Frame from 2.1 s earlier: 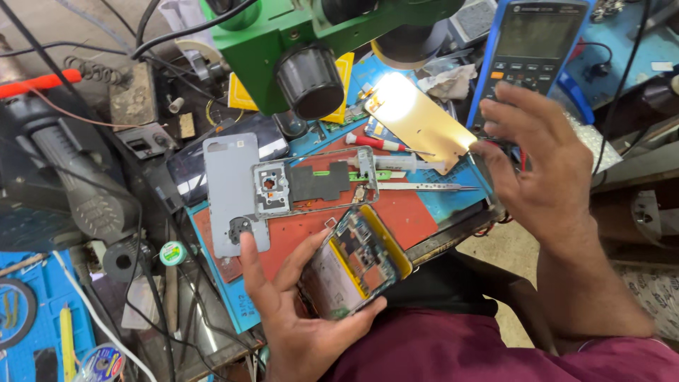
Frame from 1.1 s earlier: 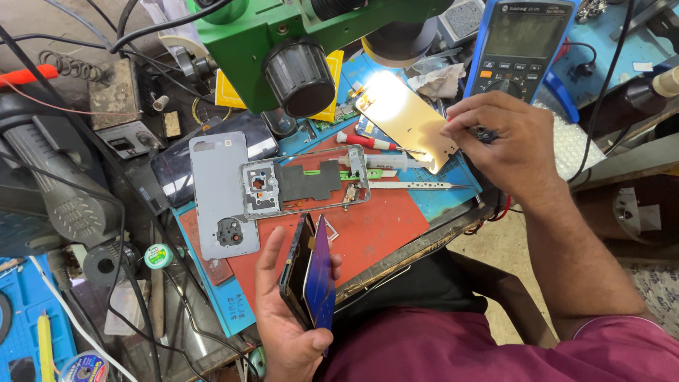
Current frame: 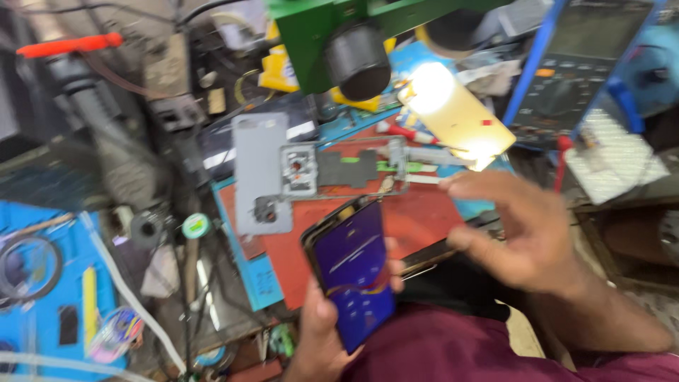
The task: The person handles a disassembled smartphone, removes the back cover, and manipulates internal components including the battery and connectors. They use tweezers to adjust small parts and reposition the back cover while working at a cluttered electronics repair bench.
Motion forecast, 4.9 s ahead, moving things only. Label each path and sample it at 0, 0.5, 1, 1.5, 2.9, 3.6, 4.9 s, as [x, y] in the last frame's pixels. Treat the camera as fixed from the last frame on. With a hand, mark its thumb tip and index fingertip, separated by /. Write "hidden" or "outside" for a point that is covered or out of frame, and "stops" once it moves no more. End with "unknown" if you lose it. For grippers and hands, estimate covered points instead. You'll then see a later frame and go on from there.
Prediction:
opened smartphone with exposed battery: [350, 271] [364, 280] [366, 283] [365, 281] [285, 236] [285, 218] [289, 217]
left hand: [323, 310]/[369, 237] [308, 290]/[396, 251] [318, 285]/[392, 256] [319, 285]/[397, 256] [229, 254]/[313, 201] [232, 227]/[308, 189] [239, 229]/[304, 183]
right hand: [456, 236]/[460, 188] [399, 371]/[396, 244] [394, 356]/[392, 257] [391, 363]/[397, 244] [370, 299]/[360, 271] [347, 295]/[336, 270] [340, 280]/[328, 235]

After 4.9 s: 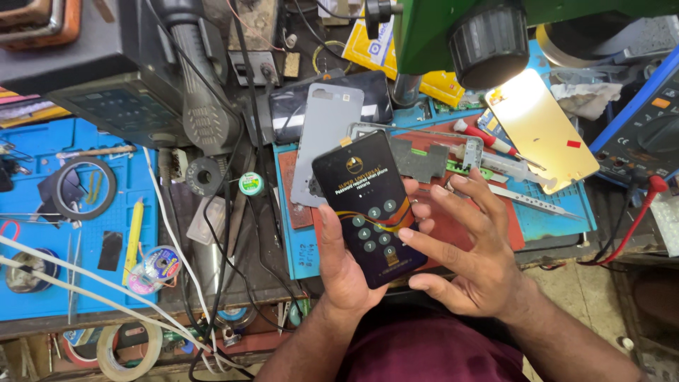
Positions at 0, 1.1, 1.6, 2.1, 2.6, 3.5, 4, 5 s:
opened smartphone with exposed battery: [369, 209] [374, 194] [373, 199] [372, 204] [373, 207] [380, 211] [380, 212] [384, 219]
left hand: [316, 209]/[390, 176] [325, 194]/[392, 163] [323, 199]/[392, 167] [322, 203]/[395, 173] [321, 208]/[393, 179] [326, 210]/[400, 176] [326, 213]/[402, 178] [330, 217]/[404, 181]
right hand: [407, 287]/[406, 237] [417, 245]/[416, 228] [405, 270]/[404, 235] [389, 269]/[386, 226] [383, 274]/[382, 223] [388, 275]/[387, 221] [408, 281]/[410, 238] [521, 340]/[520, 330]

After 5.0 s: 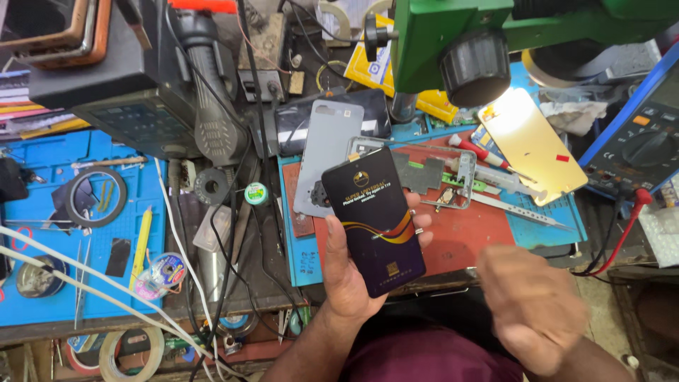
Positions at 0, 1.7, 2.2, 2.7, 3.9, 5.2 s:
opened smartphone with exposed battery: [373, 222] hidden hidden [364, 234] [366, 222] [356, 235]

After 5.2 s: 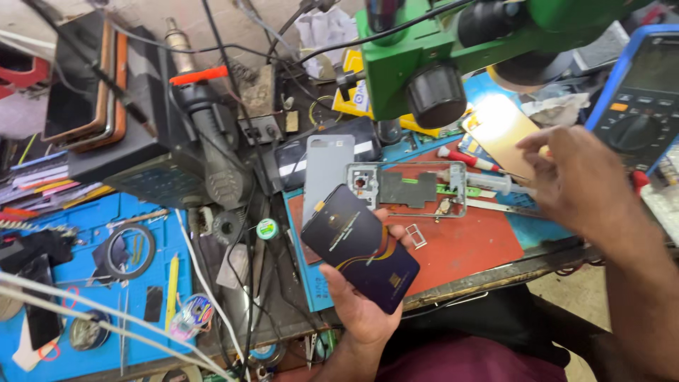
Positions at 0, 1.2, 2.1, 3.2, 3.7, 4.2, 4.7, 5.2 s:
opened smartphone with exposed battery: [361, 248] [348, 251] [361, 225] [434, 245] [439, 266] [437, 293] [439, 311] [415, 297]
left hand: [318, 270]/[363, 215] [319, 265]/[342, 212] [329, 217]/[358, 174] [433, 265]/[416, 236] [432, 288]/[423, 258] [421, 288]/[421, 273] [433, 307]/[430, 300] [383, 301]/[369, 284]
right hand: [533, 159]/[522, 149] [614, 164]/[639, 119] [578, 94]/[597, 77] [512, 280]/[481, 252] [486, 274]/[467, 252] [469, 292]/[454, 268] [463, 302]/[460, 284] [474, 275]/[466, 240]

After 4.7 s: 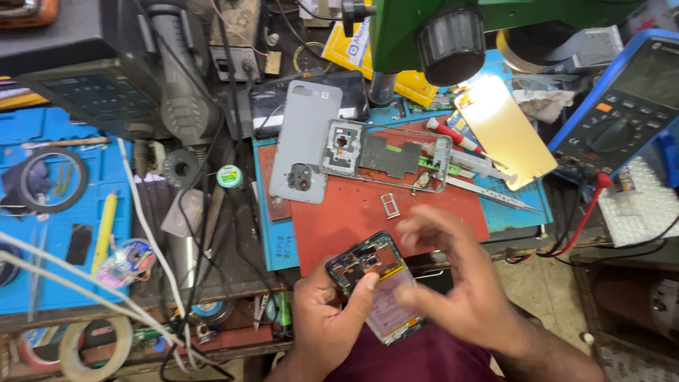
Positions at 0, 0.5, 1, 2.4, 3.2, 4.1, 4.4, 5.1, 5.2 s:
opened smartphone with exposed battery: [377, 286] [356, 271] [366, 259] [379, 230] stops
phone midframe with black graphite sheet: [386, 156] [386, 156] [386, 156] [435, 140] [304, 272] [274, 124] [291, 116] [260, 117] [263, 122]
left hand: [372, 280]/[370, 273] [324, 270]/[312, 251] [331, 262]/[319, 225] [355, 265]/[329, 190] [285, 299]/[284, 289] [246, 153]/[243, 131] [270, 133]/[265, 110] [240, 139]/[229, 114] [241, 146]/[232, 122]
right hand: [401, 278]/[401, 261] [416, 254]/[415, 219] [406, 289]/[402, 218] [465, 178]/[467, 162] [394, 219]/[385, 208] [383, 165]/[389, 143] [396, 171]/[399, 156] [360, 180]/[357, 144] [359, 183]/[353, 146]

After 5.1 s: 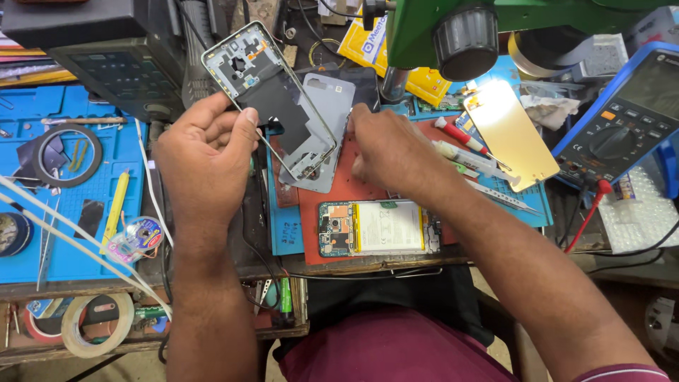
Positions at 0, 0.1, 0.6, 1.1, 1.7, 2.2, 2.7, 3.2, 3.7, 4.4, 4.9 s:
opened smartphone with exposed battery: [379, 228] [379, 228] [379, 228] [379, 228] [379, 228] [379, 228] [387, 233] [389, 237] [355, 211] [292, 247] [369, 240]
phone midframe with black graphite sheet: [269, 102] [273, 107] [329, 121] [337, 113] stops
silver SIM tray: [394, 190] [394, 190] [394, 190] [394, 190] [394, 190] [394, 190] [421, 218] [455, 253] [444, 230] [426, 192] [434, 193]
tiny orange flex cable: hidden hidden hidden [407, 206] [398, 237] [434, 176] [438, 212] [463, 220] hidden hidden hidden
left hand: [252, 113]/[243, 90] [252, 120]/[245, 98] [297, 115]/[279, 93] [400, 210]/[397, 190] [379, 227]/[378, 210] [375, 281]/[381, 271] [401, 252]/[414, 247] [411, 250]/[425, 245] [398, 224]/[408, 210] [337, 247]/[339, 228] [405, 257]/[408, 242]
right hand: [362, 165]/[361, 131] [362, 167]/[357, 132] [416, 171]/[428, 130] [393, 208]/[421, 186] [412, 233]/[410, 220] [432, 189]/[437, 170] [444, 210]/[452, 193] [480, 213]/[501, 204] [449, 150]/[470, 140] [437, 208]/[437, 193] [446, 237]/[448, 215]

